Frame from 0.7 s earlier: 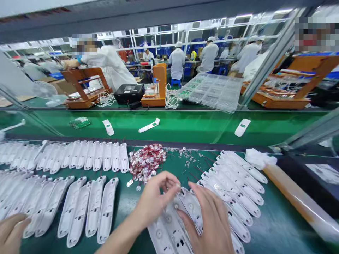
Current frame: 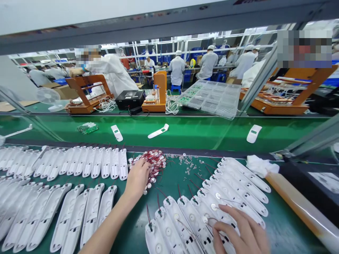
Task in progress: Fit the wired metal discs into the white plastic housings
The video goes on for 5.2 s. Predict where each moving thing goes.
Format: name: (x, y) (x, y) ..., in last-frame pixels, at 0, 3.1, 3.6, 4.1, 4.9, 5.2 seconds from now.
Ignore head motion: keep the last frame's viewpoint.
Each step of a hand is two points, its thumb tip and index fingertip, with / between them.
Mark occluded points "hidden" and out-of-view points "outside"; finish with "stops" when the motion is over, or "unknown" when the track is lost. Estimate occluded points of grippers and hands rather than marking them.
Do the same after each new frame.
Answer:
metal disc with red wires: hidden (156, 170) (183, 212) (177, 218) hidden hidden
metal disc with red wires: hidden hidden hidden hidden (148, 159) (179, 190)
left hand: (148, 166)/(151, 167) (157, 169)/(161, 169) (171, 200)/(175, 202) (140, 166)/(143, 168) (147, 160)/(149, 160) (177, 184)/(177, 186)
right hand: (217, 226)/(216, 226) (175, 225)/(176, 213) unknown

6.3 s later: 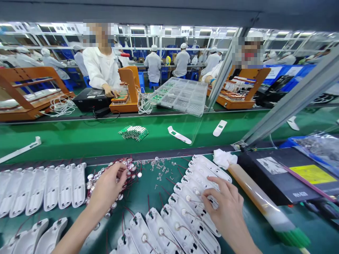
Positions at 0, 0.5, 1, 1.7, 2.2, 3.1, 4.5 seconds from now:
metal disc with red wires: (129, 171) (129, 169) (131, 165) (168, 205) (209, 181) hidden hidden
left hand: (125, 169)/(127, 170) (126, 167)/(127, 168) (130, 163)/(131, 162) (166, 200)/(168, 201) (137, 172)/(138, 174) (141, 168)/(142, 169) (150, 186)/(153, 184)
right hand: (208, 192)/(205, 197) (205, 189)/(202, 196) (203, 188)/(196, 191) (179, 205)/(172, 204) (214, 179)/(213, 184) (206, 178)/(200, 182) unknown

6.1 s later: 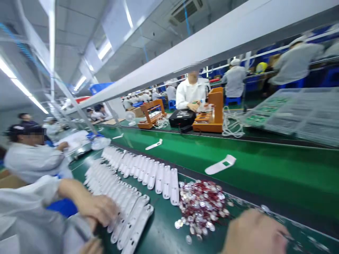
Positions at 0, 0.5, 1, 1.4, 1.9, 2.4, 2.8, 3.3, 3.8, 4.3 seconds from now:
left hand: (189, 213)/(199, 221) outside (265, 237)/(271, 234) (226, 204)/(226, 206) (223, 203)/(221, 204) (249, 212)/(241, 199) outside unknown

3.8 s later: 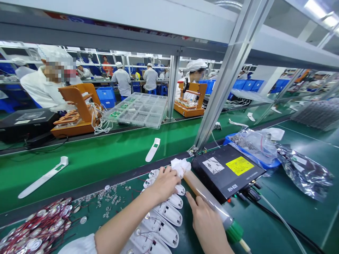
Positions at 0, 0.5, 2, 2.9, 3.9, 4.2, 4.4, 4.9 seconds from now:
thin pink-handled tool: (194, 202) (193, 204) (192, 233) outside outside outside outside outside
left hand: (177, 192)/(179, 186) (177, 193)/(179, 186) (173, 220)/(173, 213) (170, 242)/(167, 230) outside/(158, 245) outside/(158, 245) outside/(158, 248) outside
right hand: (204, 209)/(188, 192) (204, 212)/(188, 194) (204, 240)/(185, 221) outside/(181, 240) outside outside outside outside

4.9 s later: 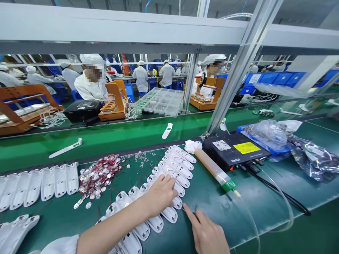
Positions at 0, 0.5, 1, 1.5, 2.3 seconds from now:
thin pink-handled tool: (190, 214) (189, 218) (184, 230) (173, 241) (168, 237)
left hand: (174, 204)/(172, 196) (175, 207)/(174, 198) (169, 218)/(168, 209) (163, 222)/(163, 210) (155, 225)/(154, 215)
right hand: (200, 220)/(184, 204) (198, 228)/(185, 209) (195, 239)/(179, 217) (184, 248)/(171, 227) (181, 248)/(164, 224)

